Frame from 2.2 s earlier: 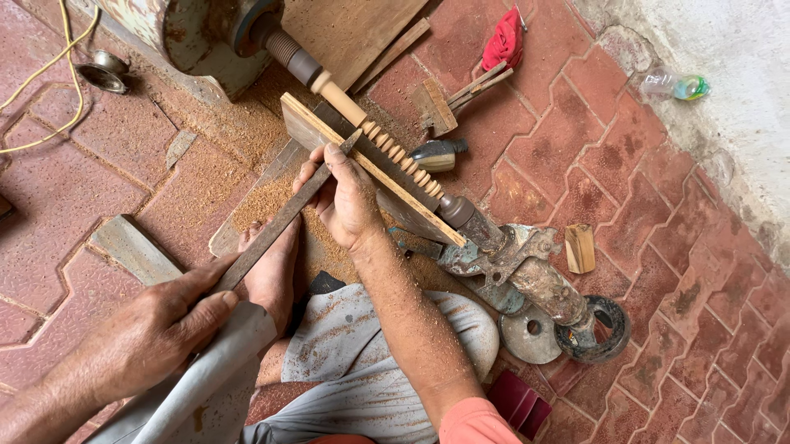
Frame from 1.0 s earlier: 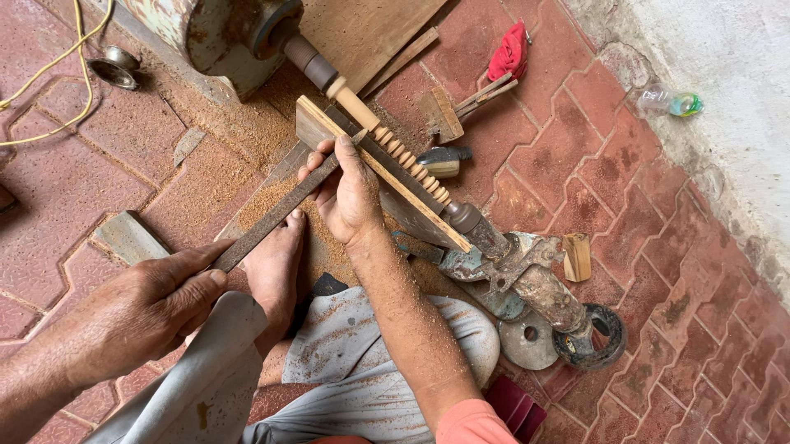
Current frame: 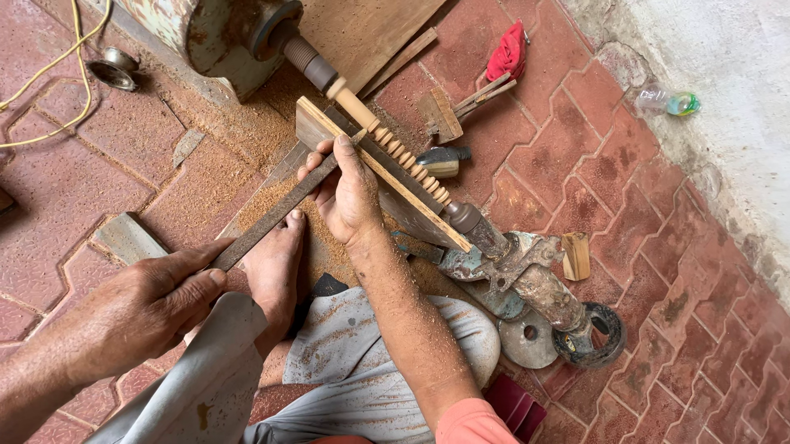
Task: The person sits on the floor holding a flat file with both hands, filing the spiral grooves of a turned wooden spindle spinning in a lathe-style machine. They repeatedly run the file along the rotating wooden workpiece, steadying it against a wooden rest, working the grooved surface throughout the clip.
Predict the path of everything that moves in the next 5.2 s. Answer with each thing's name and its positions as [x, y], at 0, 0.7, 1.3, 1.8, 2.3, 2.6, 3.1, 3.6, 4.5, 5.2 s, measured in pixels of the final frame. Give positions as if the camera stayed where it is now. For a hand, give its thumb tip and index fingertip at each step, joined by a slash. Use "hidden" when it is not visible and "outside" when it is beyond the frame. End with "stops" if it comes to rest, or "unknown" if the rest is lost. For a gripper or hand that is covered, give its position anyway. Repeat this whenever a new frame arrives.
flat metal file: [284, 206] [286, 203] [284, 201] [279, 198] [275, 193] stops
left hand: [227, 276]/[232, 261] [218, 278]/[222, 261] [220, 282]/[227, 264] [206, 269]/[212, 243] [202, 264]/[214, 231] [199, 250]/[209, 232] [198, 242]/[209, 241] [204, 245]/[213, 228] [201, 255]/[209, 225] [191, 274]/[210, 241]

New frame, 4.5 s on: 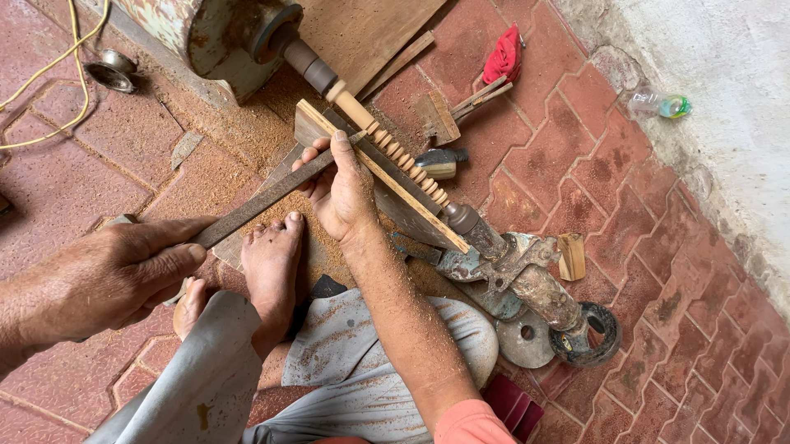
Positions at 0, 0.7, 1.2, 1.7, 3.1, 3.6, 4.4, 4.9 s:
left hand: [202, 257]/[210, 227] [192, 275]/[211, 243] [189, 284]/[210, 250] [189, 277]/[209, 244] [195, 257]/[208, 224] [201, 263]/[218, 234] [201, 261]/[208, 240] [205, 262]/[207, 236]

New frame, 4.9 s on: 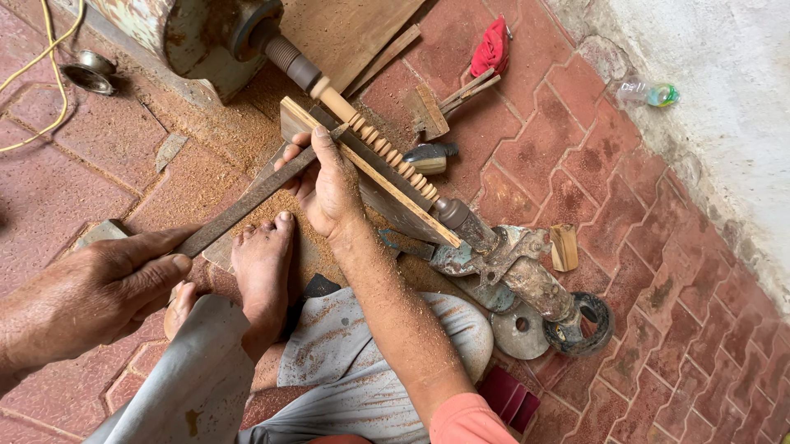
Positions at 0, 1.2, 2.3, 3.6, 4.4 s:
left hand: [191, 265]/[194, 239] [204, 283]/[205, 255] [200, 285]/[205, 260] [215, 282]/[213, 250] [188, 270]/[191, 243]

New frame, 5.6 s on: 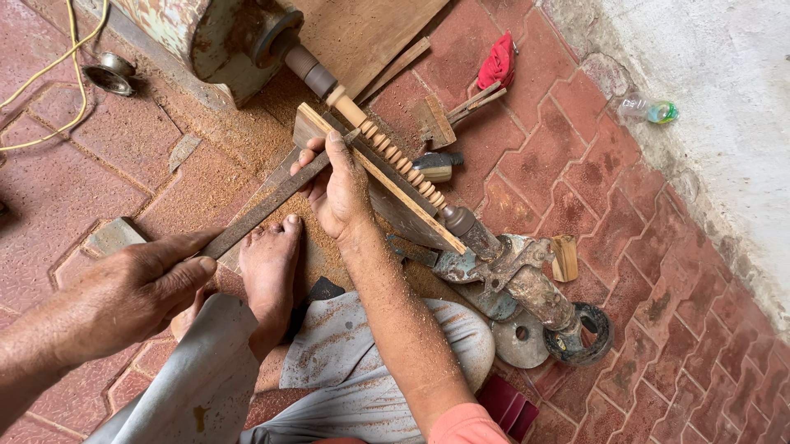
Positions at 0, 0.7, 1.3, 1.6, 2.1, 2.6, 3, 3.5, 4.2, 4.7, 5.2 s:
flat metal file: [276, 197] [279, 199] [263, 189] [259, 182] [254, 167] [255, 163] [257, 163] [260, 171] [270, 189] [265, 177] [265, 178]
left hand: [205, 267]/[211, 242] [218, 268]/[219, 242] [191, 239]/[201, 216] [181, 231]/[197, 205] [172, 197]/[195, 179] [176, 194]/[198, 179] [177, 193]/[199, 178] [183, 207]/[204, 187] [201, 243]/[211, 222] [183, 220]/[206, 200] [184, 226]/[207, 201]

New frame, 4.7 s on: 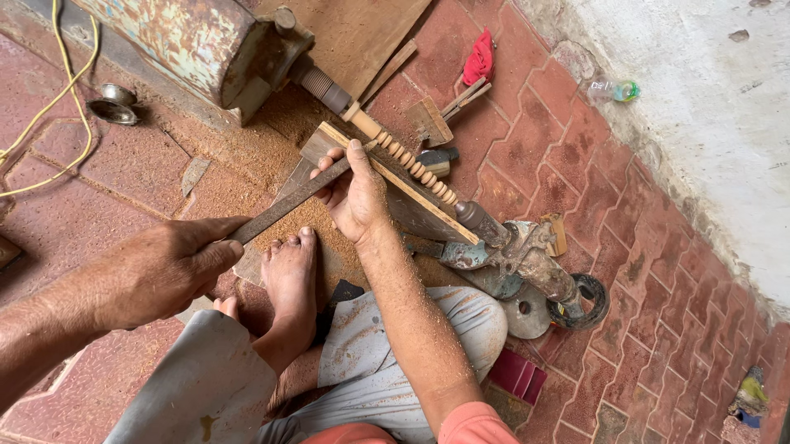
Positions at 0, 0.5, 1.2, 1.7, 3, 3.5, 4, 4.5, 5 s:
flat metal file: [299, 196] [298, 197] [318, 218] [315, 227] [313, 219] [313, 217] [309, 215] [306, 210] [303, 208]
left hand: [239, 247]/[249, 224] [241, 253]/[250, 226] [283, 289]/[270, 259] [282, 300]/[289, 307] [277, 288]/[282, 295] [276, 284]/[283, 291] [275, 283]/[279, 288] [266, 272]/[270, 277] [261, 269]/[265, 276]

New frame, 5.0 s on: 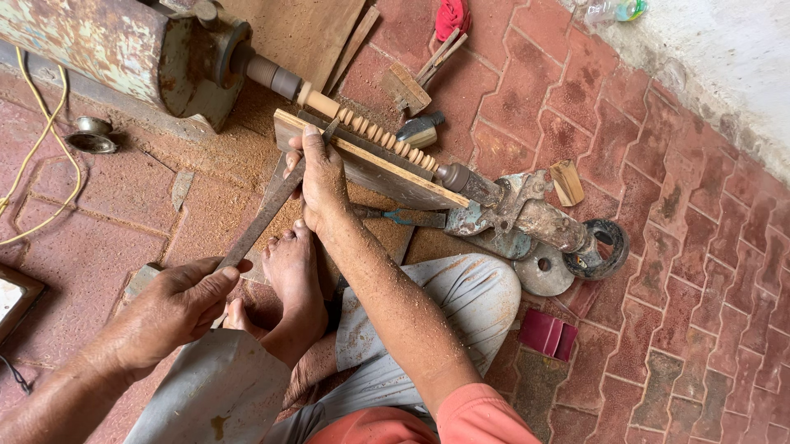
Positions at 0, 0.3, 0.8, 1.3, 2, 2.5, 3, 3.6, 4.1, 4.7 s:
left hand: [236, 267]/[249, 273] [250, 278]/[263, 284] [251, 277]/[263, 281] [233, 268]/[246, 276] [226, 286]/[223, 284] [208, 271]/[214, 247] [215, 268]/[220, 244] [234, 281]/[238, 254] [238, 289]/[234, 251] [238, 307]/[224, 244]

